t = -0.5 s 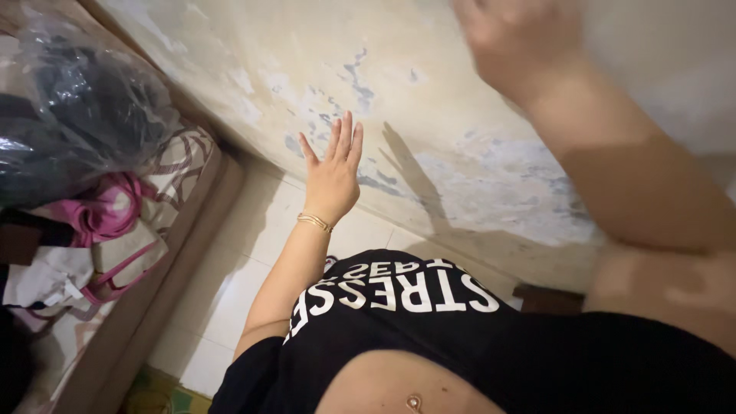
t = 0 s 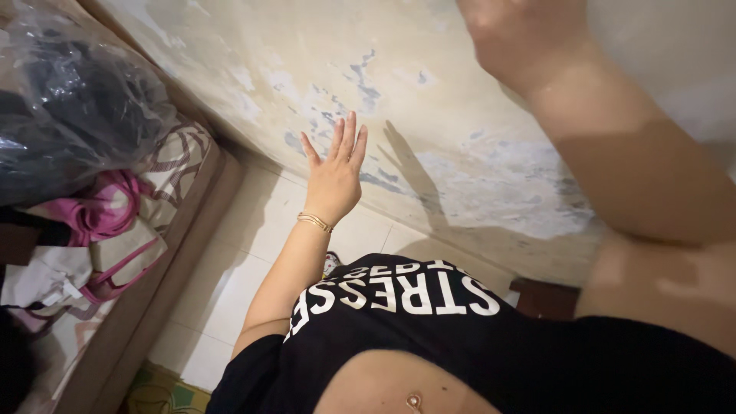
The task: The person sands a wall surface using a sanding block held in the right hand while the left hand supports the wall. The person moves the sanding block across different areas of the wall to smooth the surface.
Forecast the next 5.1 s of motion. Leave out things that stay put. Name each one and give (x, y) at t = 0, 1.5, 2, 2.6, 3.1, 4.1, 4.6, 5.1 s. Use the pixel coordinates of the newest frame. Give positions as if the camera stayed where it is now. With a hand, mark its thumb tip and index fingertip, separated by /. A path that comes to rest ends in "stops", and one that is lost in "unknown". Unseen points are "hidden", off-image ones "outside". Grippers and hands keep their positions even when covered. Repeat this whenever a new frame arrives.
piece of sandpaper: hidden (572, 23) (589, 50) (583, 69) (572, 81) (519, 33) (492, 10) (491, 10)
left hand: (343, 170)/(361, 127) (368, 124)/(365, 79) (367, 125)/(368, 79) (368, 125)/(371, 79) (369, 122)/(375, 79) (365, 124)/(377, 82) (363, 128)/(380, 85) (364, 131)/(383, 87)
right hand: (503, 8)/(483, 4) (542, 62)/(525, 36) (558, 76)/(550, 53) (550, 92)/(537, 70) (547, 110)/(532, 81) (553, 73)/(534, 43) (539, 61)/(520, 29) (546, 38)/(520, 4)

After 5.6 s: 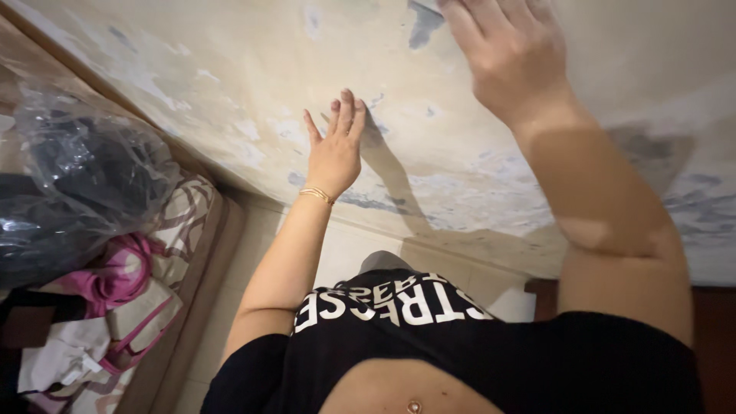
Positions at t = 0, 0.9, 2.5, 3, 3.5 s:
piece of sandpaper: (432, 7) (496, 136) (231, 205) (269, 359) hidden
left hand: (344, 142)/(356, 99) (339, 147)/(353, 103) (218, 210)/(216, 210) (282, 328)/(283, 324) (244, 305)/(251, 300)
right hand: (487, 41)/(464, 17) (492, 160)/(473, 141) unknown

